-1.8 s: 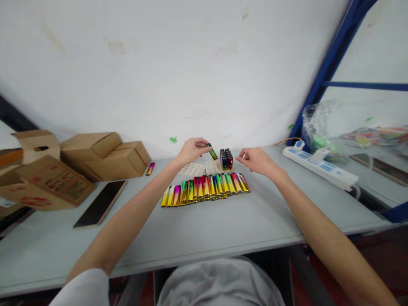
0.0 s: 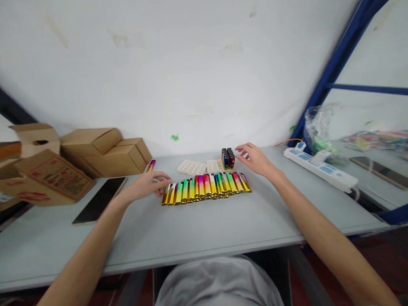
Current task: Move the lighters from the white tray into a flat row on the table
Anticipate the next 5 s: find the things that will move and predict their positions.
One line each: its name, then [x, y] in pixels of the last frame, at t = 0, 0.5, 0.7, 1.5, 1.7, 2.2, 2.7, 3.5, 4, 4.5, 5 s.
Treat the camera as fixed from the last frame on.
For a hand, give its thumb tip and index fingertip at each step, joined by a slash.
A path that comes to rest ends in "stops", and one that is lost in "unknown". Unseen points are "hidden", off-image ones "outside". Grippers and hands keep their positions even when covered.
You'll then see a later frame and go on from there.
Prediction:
blue and gold lighter: hidden hidden hidden [225, 153] [196, 160] [170, 193] stops
red and gold lighter: hidden hidden [232, 160] [236, 155] [242, 157] [238, 161] stops
left hand: [174, 184]/[172, 184] [200, 167]/[197, 160] [223, 164]/[218, 155] [224, 151]/[218, 147] [193, 155]/[190, 151] [177, 183]/[174, 184] [175, 184]/[171, 185] [172, 193]/[169, 187] [170, 194]/[170, 187] [171, 207]/[171, 188] [168, 196]/[167, 182]
right hand: [237, 155]/[235, 152] [230, 164]/[229, 149] [231, 164]/[233, 151] [236, 155]/[238, 150] [240, 155]/[241, 151] [236, 160]/[237, 155] stops

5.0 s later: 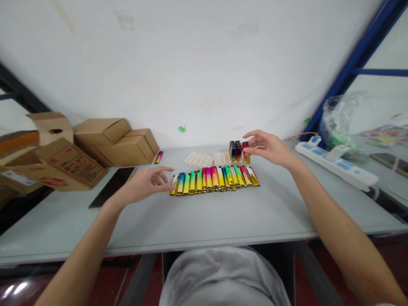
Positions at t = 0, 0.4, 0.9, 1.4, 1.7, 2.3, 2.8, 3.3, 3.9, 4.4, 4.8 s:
red and gold lighter: [246, 153] [209, 163] [187, 165] [183, 181] [187, 181] stops
red and gold lighter: hidden hidden hidden hidden hidden hidden hidden [238, 151] [247, 142] [253, 165] [252, 174]
blue and gold lighter: hidden hidden hidden hidden hidden hidden hidden hidden hidden [233, 149] [217, 144]
left hand: [176, 186]/[175, 172] [210, 179]/[204, 178] [191, 172]/[187, 168] [189, 179]/[183, 175] [194, 179]/[186, 177] [184, 173]/[180, 176] [195, 159]/[194, 159] [199, 161]/[199, 162] [236, 151]/[234, 147] [237, 148]/[235, 145] [218, 134]/[211, 133]
right hand: [245, 151]/[244, 140] [208, 160]/[212, 150] [221, 155]/[222, 147] [228, 152]/[228, 144] [229, 153]/[227, 146] [240, 142]/[238, 141] [237, 158]/[237, 135] [236, 152]/[243, 143] [245, 141]/[250, 136] [248, 157]/[250, 155] [249, 165]/[248, 164]

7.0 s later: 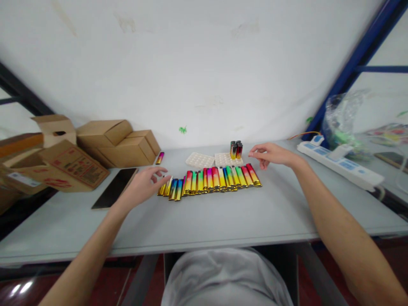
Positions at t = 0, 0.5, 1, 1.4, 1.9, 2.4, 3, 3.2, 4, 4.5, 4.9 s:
left hand: [173, 178]/[168, 173] [178, 202]/[177, 178] [183, 203]/[184, 176] [182, 201]/[185, 178] [184, 195]/[184, 174] [181, 197]/[185, 175] [179, 196]/[183, 174] [179, 196]/[183, 173] [179, 196]/[182, 174] [179, 194]/[181, 173] [179, 192]/[181, 172]
right hand: [247, 155]/[250, 158] [247, 157]/[250, 159] [247, 157]/[250, 159] [248, 158]/[251, 159] [248, 158]/[250, 160] [248, 158]/[251, 160] [249, 159]/[252, 160] [248, 158]/[251, 160] [246, 151]/[247, 142] [238, 151]/[240, 144] [238, 147]/[243, 142]

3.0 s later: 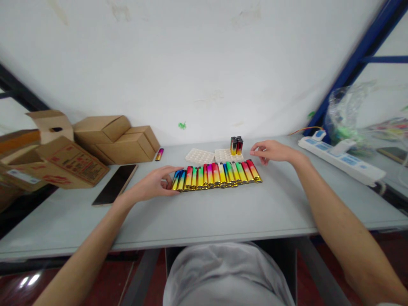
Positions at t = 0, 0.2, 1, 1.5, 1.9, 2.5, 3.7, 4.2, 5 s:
red and gold lighter: hidden hidden [239, 147] [239, 146] [239, 145] [243, 139] [191, 160] [179, 165] [181, 177]
left hand: [179, 192]/[183, 170] [179, 192]/[183, 170] [179, 192]/[182, 170] [179, 190]/[181, 169] [179, 189]/[181, 168] [177, 183]/[180, 168] [195, 164]/[199, 164] [185, 167]/[180, 164] [186, 175]/[185, 169]
right hand: [249, 155]/[252, 156] [249, 154]/[252, 156] [247, 147]/[247, 138] [238, 147]/[241, 140] [239, 143]/[243, 138] [242, 138]/[248, 133] [204, 143]/[203, 139] [257, 131]/[256, 130] [254, 136]/[251, 134]

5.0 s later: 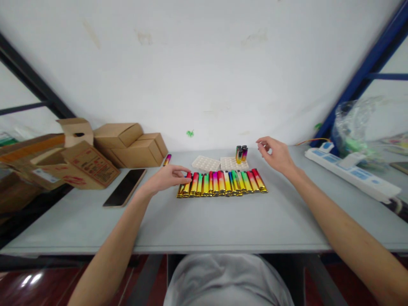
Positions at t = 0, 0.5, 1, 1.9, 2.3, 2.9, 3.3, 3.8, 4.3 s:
silver and gold lighter: [238, 155] [238, 155] [239, 154] [238, 153] [218, 164] [180, 174] [181, 183] stops
left hand: [193, 181]/[192, 175] [190, 169]/[188, 171] [191, 165]/[187, 168] [193, 165]/[190, 168] [211, 174]/[213, 170] [185, 179]/[181, 178] [185, 183]/[178, 179] [186, 182]/[178, 182] [181, 172]/[171, 177]
right hand: [259, 146]/[257, 144] [251, 151]/[250, 147] [241, 154]/[240, 147] [239, 149]/[242, 146] [223, 160]/[226, 154] [250, 149]/[250, 149] [249, 152]/[249, 151] [250, 151]/[249, 150] [246, 156]/[244, 145]

